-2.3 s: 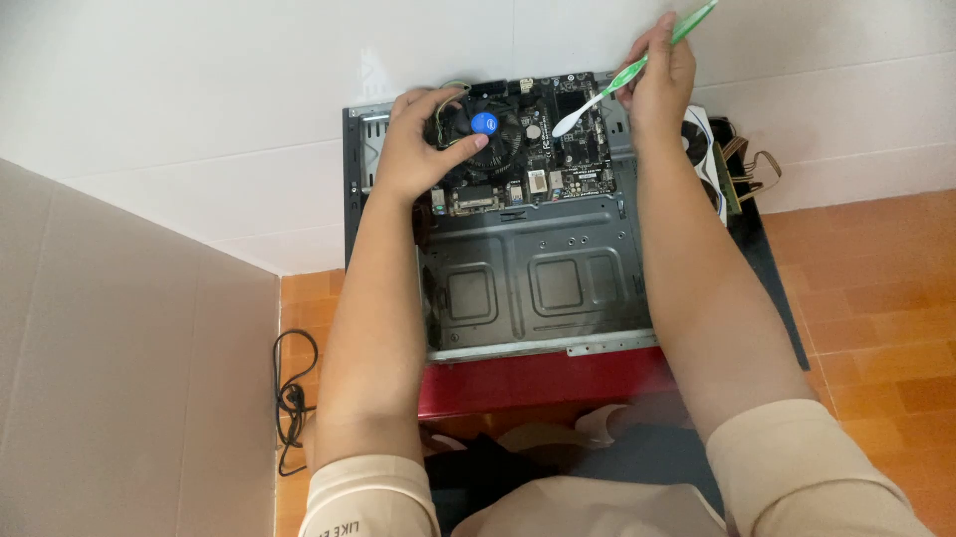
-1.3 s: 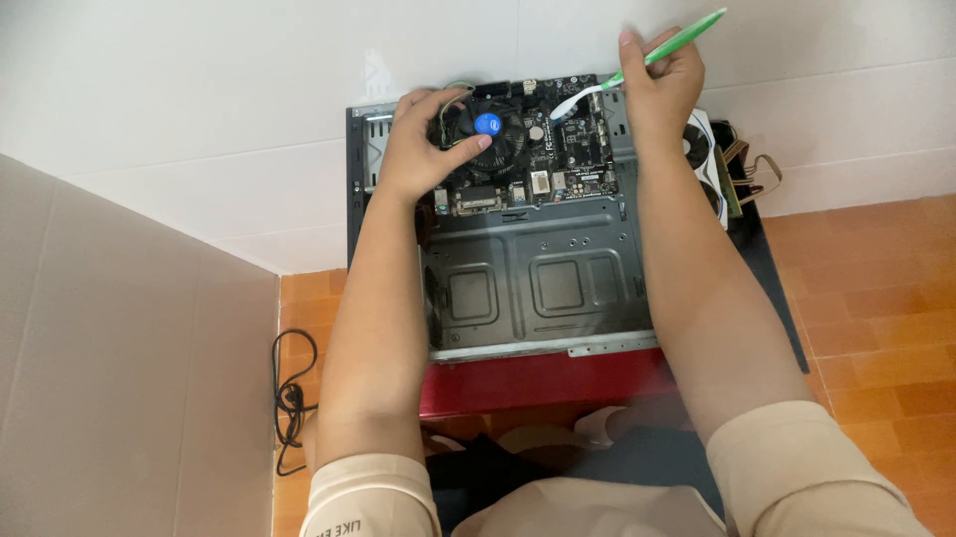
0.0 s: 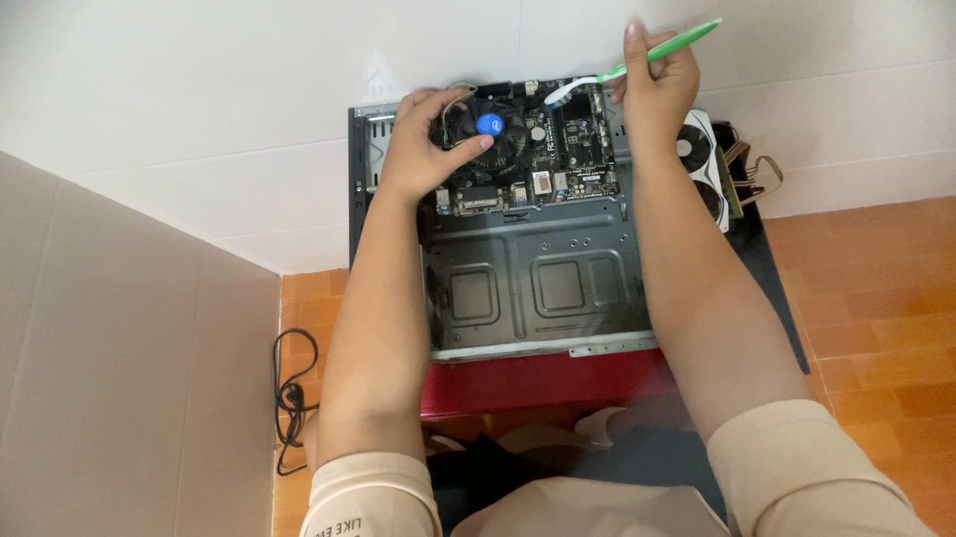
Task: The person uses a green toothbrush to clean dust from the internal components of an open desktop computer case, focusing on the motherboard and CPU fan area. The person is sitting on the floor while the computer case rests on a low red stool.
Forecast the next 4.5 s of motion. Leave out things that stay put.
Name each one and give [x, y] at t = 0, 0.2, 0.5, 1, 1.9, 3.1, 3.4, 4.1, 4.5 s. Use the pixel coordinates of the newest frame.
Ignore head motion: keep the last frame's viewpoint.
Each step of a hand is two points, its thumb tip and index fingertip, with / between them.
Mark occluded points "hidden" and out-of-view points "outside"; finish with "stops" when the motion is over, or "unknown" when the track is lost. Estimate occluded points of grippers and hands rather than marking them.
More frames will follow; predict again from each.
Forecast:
green and white toothbrush: [632, 63] [637, 59] [642, 57] [640, 64] [625, 83] [620, 88] [608, 92] [594, 97] [573, 108]
right hand: [634, 28]/[631, 57] [649, 22]/[633, 53] [657, 22]/[642, 51] [654, 26]/[642, 60] [628, 36]/[629, 75] [610, 52]/[620, 53] [610, 39]/[597, 62] [603, 43]/[591, 83] [574, 64]/[574, 94]

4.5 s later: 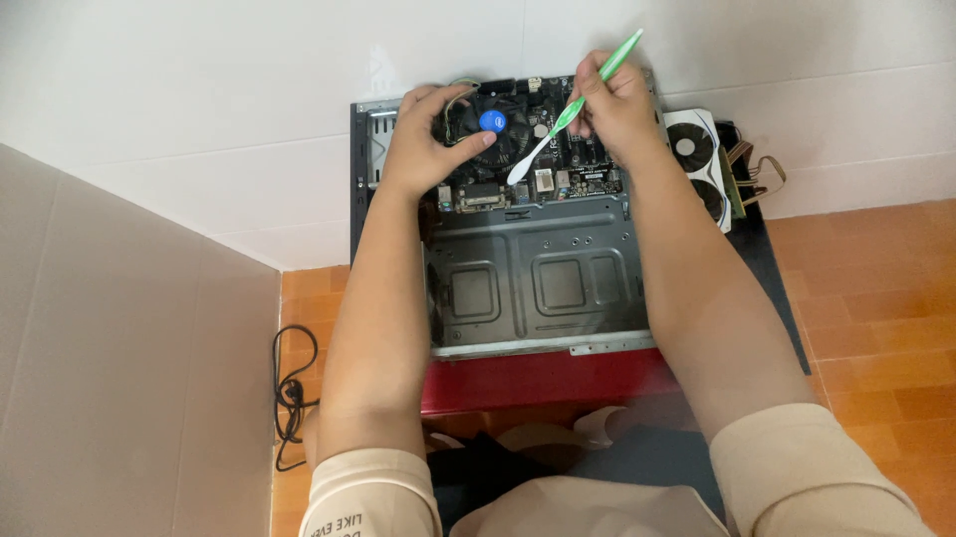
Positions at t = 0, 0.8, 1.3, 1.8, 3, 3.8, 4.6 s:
green and white toothbrush: [577, 106] [547, 123] [543, 124] [539, 122] [566, 103] [580, 114] [599, 98]
right hand: [578, 62]/[577, 92] [544, 88]/[547, 113] [539, 87]/[539, 118] [535, 81]/[535, 116] [574, 48]/[563, 96] [575, 66]/[575, 104] [600, 48]/[587, 96]

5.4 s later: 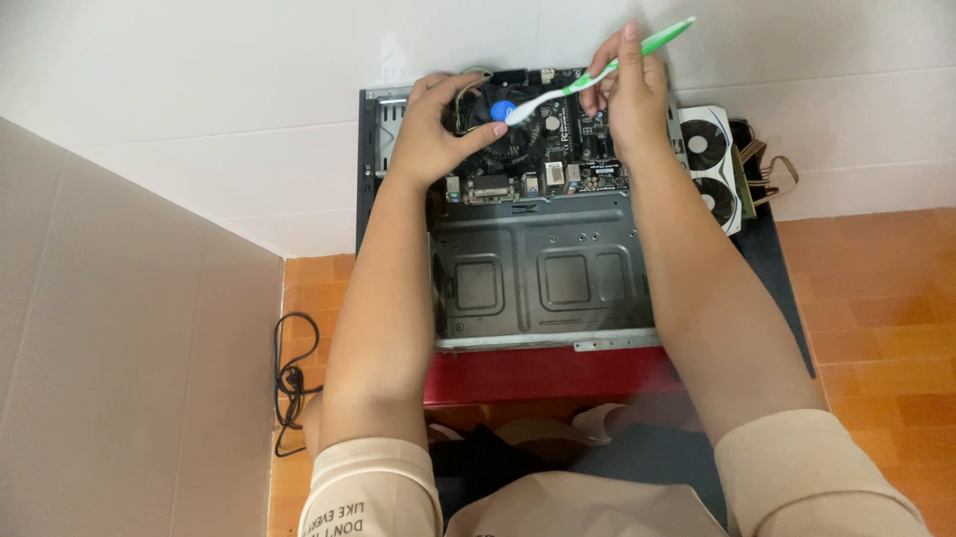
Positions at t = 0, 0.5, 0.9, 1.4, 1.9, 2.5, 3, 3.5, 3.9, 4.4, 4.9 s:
green and white toothbrush: [600, 73] [611, 70] [616, 63] [608, 69] [574, 74] [594, 64] [616, 62] [622, 64] [622, 58] [615, 68] [629, 69]
left hand: [501, 128]/[484, 78] [502, 128]/[483, 78] [501, 128]/[483, 77] [501, 129]/[483, 79] [501, 128]/[452, 48] [502, 129]/[449, 44] [502, 128]/[451, 46] stops
right hand: [633, 28]/[592, 72] [642, 21]/[609, 68] [645, 22]/[610, 62] [628, 28]/[595, 68] [588, 47]/[566, 71] [620, 29]/[590, 61] [635, 21]/[612, 56] [638, 20]/[613, 64] [642, 28]/[615, 54] [621, 36]/[603, 79] [643, 30]/[620, 73]

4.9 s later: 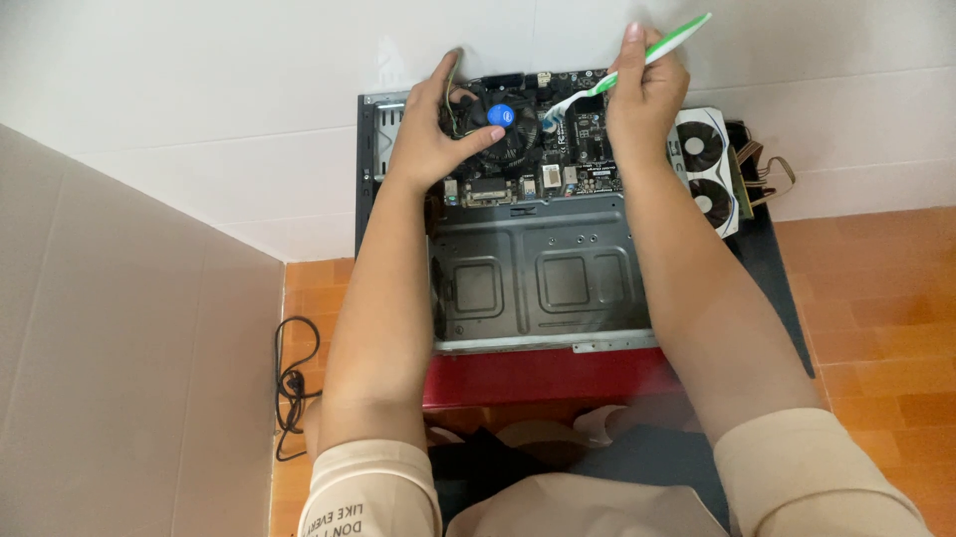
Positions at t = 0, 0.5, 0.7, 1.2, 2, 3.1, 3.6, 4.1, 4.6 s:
green and white toothbrush: [624, 70] [621, 76] [627, 65] [625, 72] [626, 54] [642, 59] [633, 70] [638, 60] [624, 73]
left hand: [499, 131]/[454, 50] [499, 131]/[456, 52] [500, 131]/[457, 51] [500, 133]/[464, 57] [499, 132]/[464, 57] [499, 133]/[473, 62] [499, 134]/[472, 63] [498, 132]/[475, 64] [498, 132]/[479, 71]
right hand: [638, 31]/[616, 74] [631, 33]/[611, 81] [657, 28]/[620, 60] [651, 36]/[614, 71] [649, 32]/[636, 44] [656, 28]/[651, 46] [639, 36]/[639, 60] [656, 26]/[650, 46] [624, 44]/[628, 44]

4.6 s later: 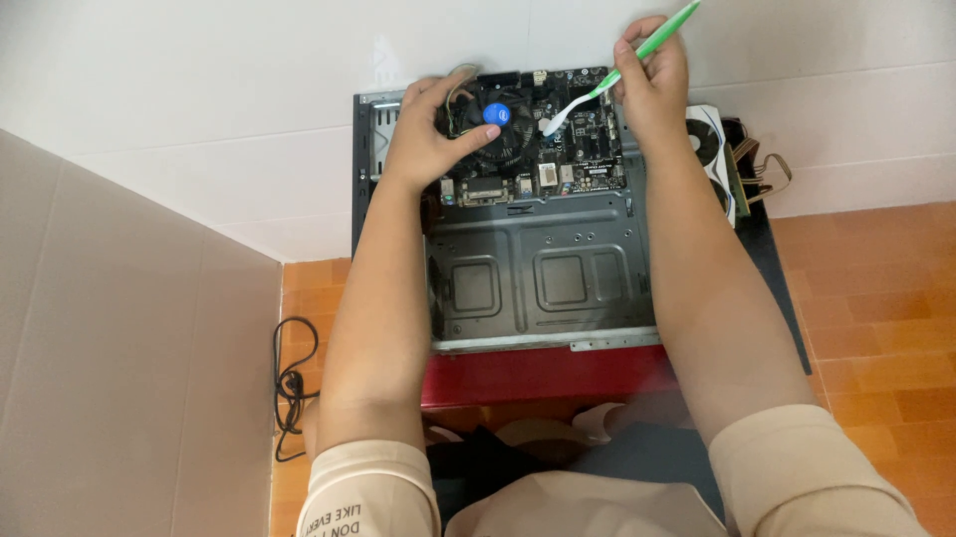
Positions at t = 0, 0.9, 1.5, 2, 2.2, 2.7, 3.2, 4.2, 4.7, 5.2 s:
green and white toothbrush: [620, 72] [627, 79] [619, 73] [625, 54] [521, 158] [448, 258] [466, 219] [449, 225] [454, 233] [424, 288]
left hand: [494, 131]/[474, 70] [517, 340]/[524, 366] [535, 478]/[536, 472] [545, 476]/[561, 468] [549, 487]/[565, 476] [548, 474]/[556, 461] [556, 494]/[563, 479] [566, 475]/[577, 463] [537, 466]/[554, 461] [548, 467]/[554, 447]
right hand: [620, 43]/[624, 43] [625, 60]/[628, 54] [621, 44]/[626, 41] [650, 22]/[655, 14] [515, 128]/[517, 146] [440, 244]/[446, 249] [459, 208]/[465, 217] [452, 214]/[453, 223] [457, 217]/[459, 221] [436, 276]/[424, 285]

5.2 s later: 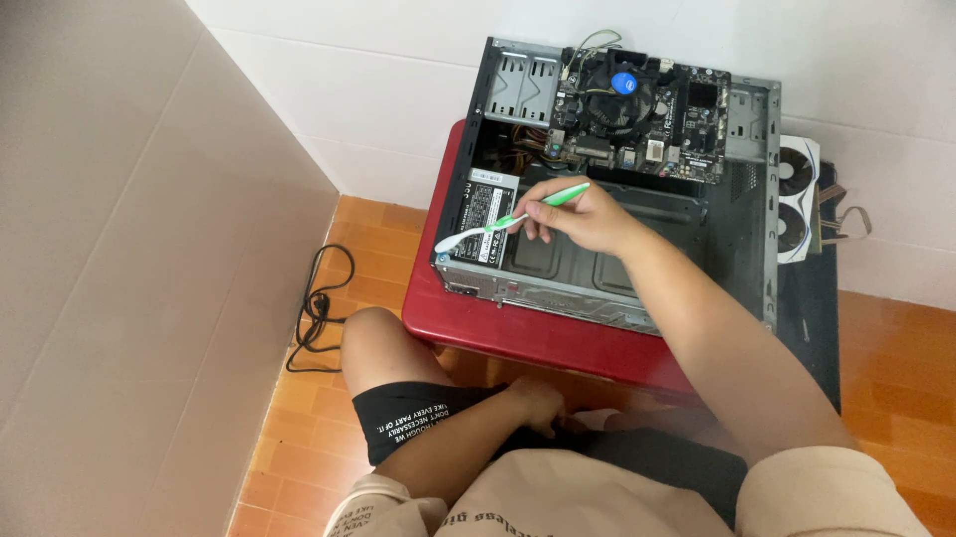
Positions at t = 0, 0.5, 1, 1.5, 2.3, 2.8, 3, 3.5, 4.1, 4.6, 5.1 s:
green and white toothbrush: [512, 219] [524, 188] [508, 227] [507, 242] [514, 200] [516, 193] [530, 159] [515, 165] [515, 133] [529, 117] [515, 95]
left hand: [551, 438]/[560, 424] [743, 531]/outside unknown
right hand: [528, 210]/[513, 217] [543, 187]/[524, 184] [533, 221]/[510, 221] [535, 243]/[509, 230] [536, 196]/[524, 194] [536, 200]/[525, 193] [547, 177]/[542, 164] [526, 175]/[521, 162] [528, 144]/[528, 140] [539, 125]/[537, 118] [520, 104]/[521, 100]

